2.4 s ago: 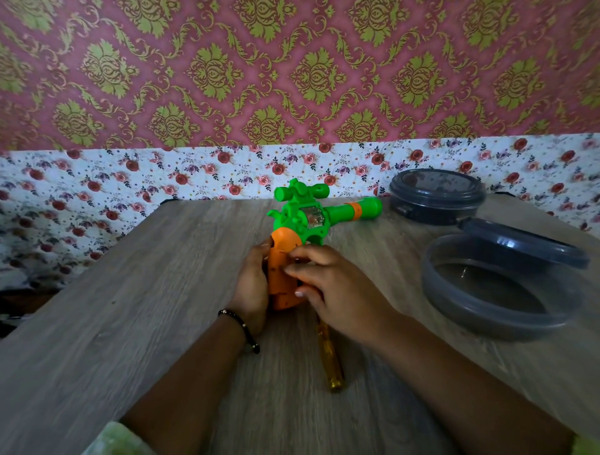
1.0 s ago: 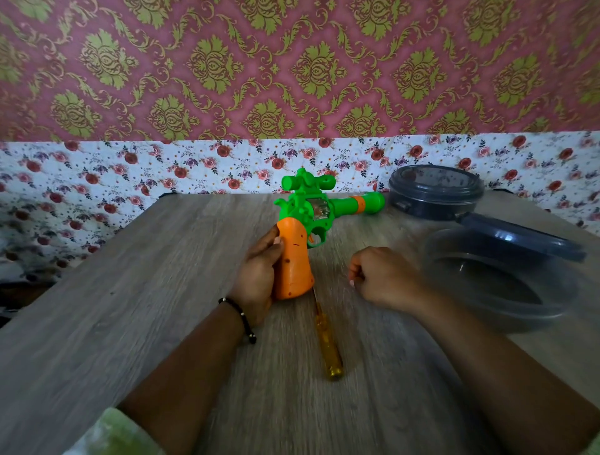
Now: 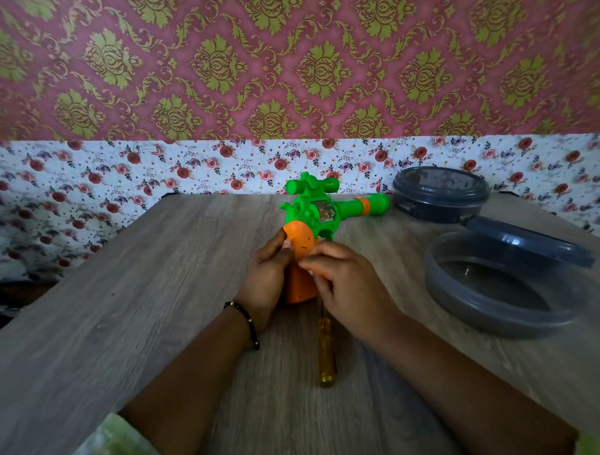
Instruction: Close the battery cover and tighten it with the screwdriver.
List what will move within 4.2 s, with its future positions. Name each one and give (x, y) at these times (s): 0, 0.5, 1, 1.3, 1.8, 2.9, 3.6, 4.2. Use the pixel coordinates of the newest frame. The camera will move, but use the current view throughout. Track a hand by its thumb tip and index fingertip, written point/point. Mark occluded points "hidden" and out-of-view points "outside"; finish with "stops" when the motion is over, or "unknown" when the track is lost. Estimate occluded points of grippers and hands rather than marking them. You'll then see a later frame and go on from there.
green and orange toy gun: (312, 215) (309, 214) (305, 211) (299, 211) stops
yellow-handled screwdriver: (325, 338) (325, 338) (295, 304) (321, 225) (316, 235) (313, 249) (317, 246) (318, 245)
left hand: (295, 239)/(299, 230) (283, 240)/(293, 231) (269, 224)/(295, 228) (275, 218)/(289, 222) (270, 221)/(290, 225) stops
right hand: (309, 268)/(295, 266) (323, 295)/(291, 280) (300, 316)/(299, 298) (316, 231)/(320, 185) (316, 237)/(321, 214) (312, 240)/(330, 234) (317, 249)/(320, 230) (308, 242)/(329, 237)

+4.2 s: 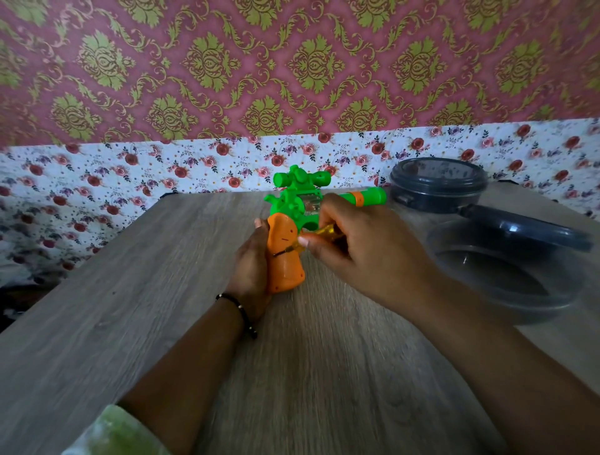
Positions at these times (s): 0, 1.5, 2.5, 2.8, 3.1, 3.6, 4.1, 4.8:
yellow-handled screwdriver: (310, 236) (311, 238) (313, 239) (310, 249) (312, 239) (317, 245) (310, 234) (311, 246)
right hand: (301, 234)/(322, 228) (305, 245)/(308, 229) (305, 240)/(318, 229) (302, 234)/(332, 233) (297, 240)/(311, 229) (293, 246)/(311, 226) (300, 235)/(321, 222) (311, 231)/(325, 223)

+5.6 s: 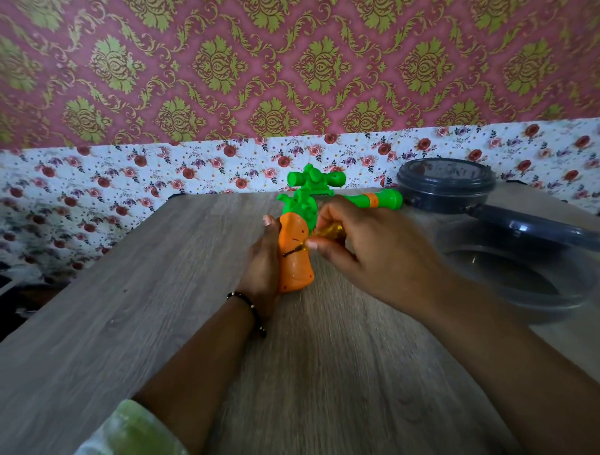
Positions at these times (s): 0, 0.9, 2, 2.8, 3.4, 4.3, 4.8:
yellow-handled screwdriver: (317, 236) (316, 247) (316, 249) (318, 242) (316, 249) (318, 241) (316, 239)
left hand: (275, 212)/(300, 221) (272, 211)/(302, 216) (272, 210)/(301, 216) (255, 211)/(301, 215) (254, 206)/(300, 213) (264, 208)/(303, 214) (264, 208)/(304, 214)
right hand: (303, 239)/(320, 226) (308, 231)/(329, 229) (306, 234)/(328, 220) (304, 234)/(332, 221) (313, 261)/(315, 237) (315, 246)/(321, 226) (313, 245)/(318, 228)

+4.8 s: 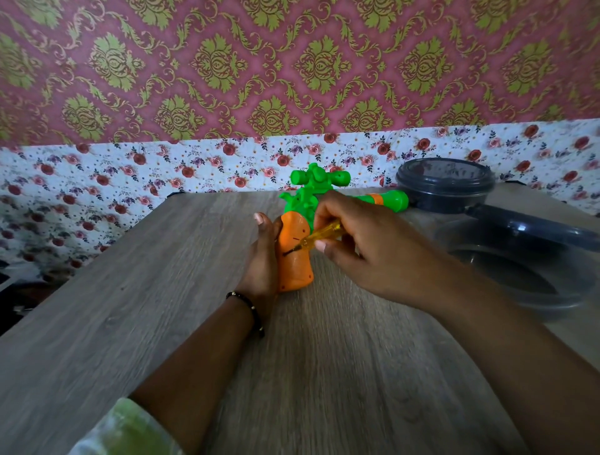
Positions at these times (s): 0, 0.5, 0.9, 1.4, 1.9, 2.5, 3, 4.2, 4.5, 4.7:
right hand: (311, 243)/(316, 226) (308, 242)/(316, 226) (303, 238)/(315, 227) (306, 231)/(325, 222) (304, 239)/(318, 223) (313, 245)/(315, 227) (310, 245)/(311, 232) (297, 233)/(330, 237) (306, 247)/(314, 230) (307, 228)/(328, 226)

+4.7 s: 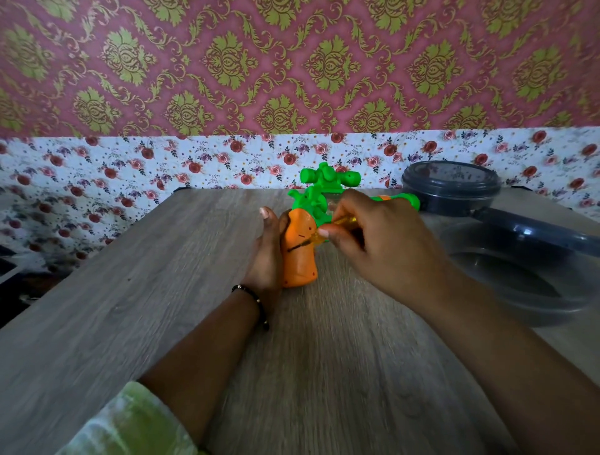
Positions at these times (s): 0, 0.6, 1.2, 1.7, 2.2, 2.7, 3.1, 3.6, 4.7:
left hand: (268, 203)/(312, 210) (264, 201)/(312, 213) (261, 203)/(300, 210) (260, 198)/(300, 209) (262, 198)/(304, 211) (265, 199)/(304, 210) (265, 199)/(306, 212) (263, 204)/(303, 210) (262, 200)/(300, 206)
right hand: (315, 224)/(336, 223) (312, 231)/(327, 235) (303, 234)/(323, 226) (307, 250)/(317, 226) (309, 257)/(313, 228) (314, 239)/(320, 222) (313, 231)/(331, 226) (320, 239)/(326, 223) (318, 248)/(325, 227)

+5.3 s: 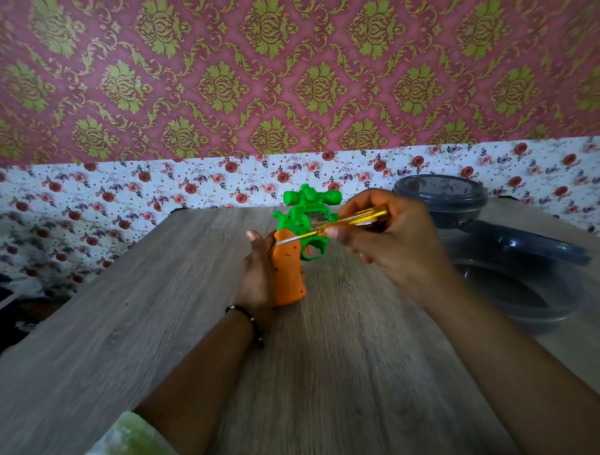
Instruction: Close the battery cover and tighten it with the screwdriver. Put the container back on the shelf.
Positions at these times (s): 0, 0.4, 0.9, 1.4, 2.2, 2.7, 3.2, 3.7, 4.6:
green and orange toy gun: (302, 223) (295, 242) (293, 253) stops
yellow-handled screwdriver: (333, 225) (372, 198) (418, 194) (528, 186) (516, 227) (489, 230) (489, 232) (494, 235) (491, 226)
round grey plastic container: (506, 284) (506, 284) (506, 284) (497, 287) (490, 299) (485, 299) (482, 300) (478, 302) (455, 291)
round grey container lid: (525, 242) (525, 242) (525, 242) (531, 239) (496, 260) (483, 263) (480, 265) (478, 267) (459, 259)
left hand: (257, 226)/(293, 235) (303, 260)/(278, 255) (287, 270)/(266, 271) (480, 298)/(420, 240) (491, 309)/(432, 259) (464, 260)/(444, 286) (448, 266)/(450, 260) (443, 267)/(422, 254) (430, 236)/(425, 239)
right hand: (324, 231)/(338, 221) (375, 198)/(374, 190) (389, 199)/(384, 200) (514, 196)/(523, 209) (512, 240)/(502, 235) (504, 238)/(486, 226) (501, 243)/(485, 234) (506, 245)/(490, 233) (488, 240)/(491, 248)

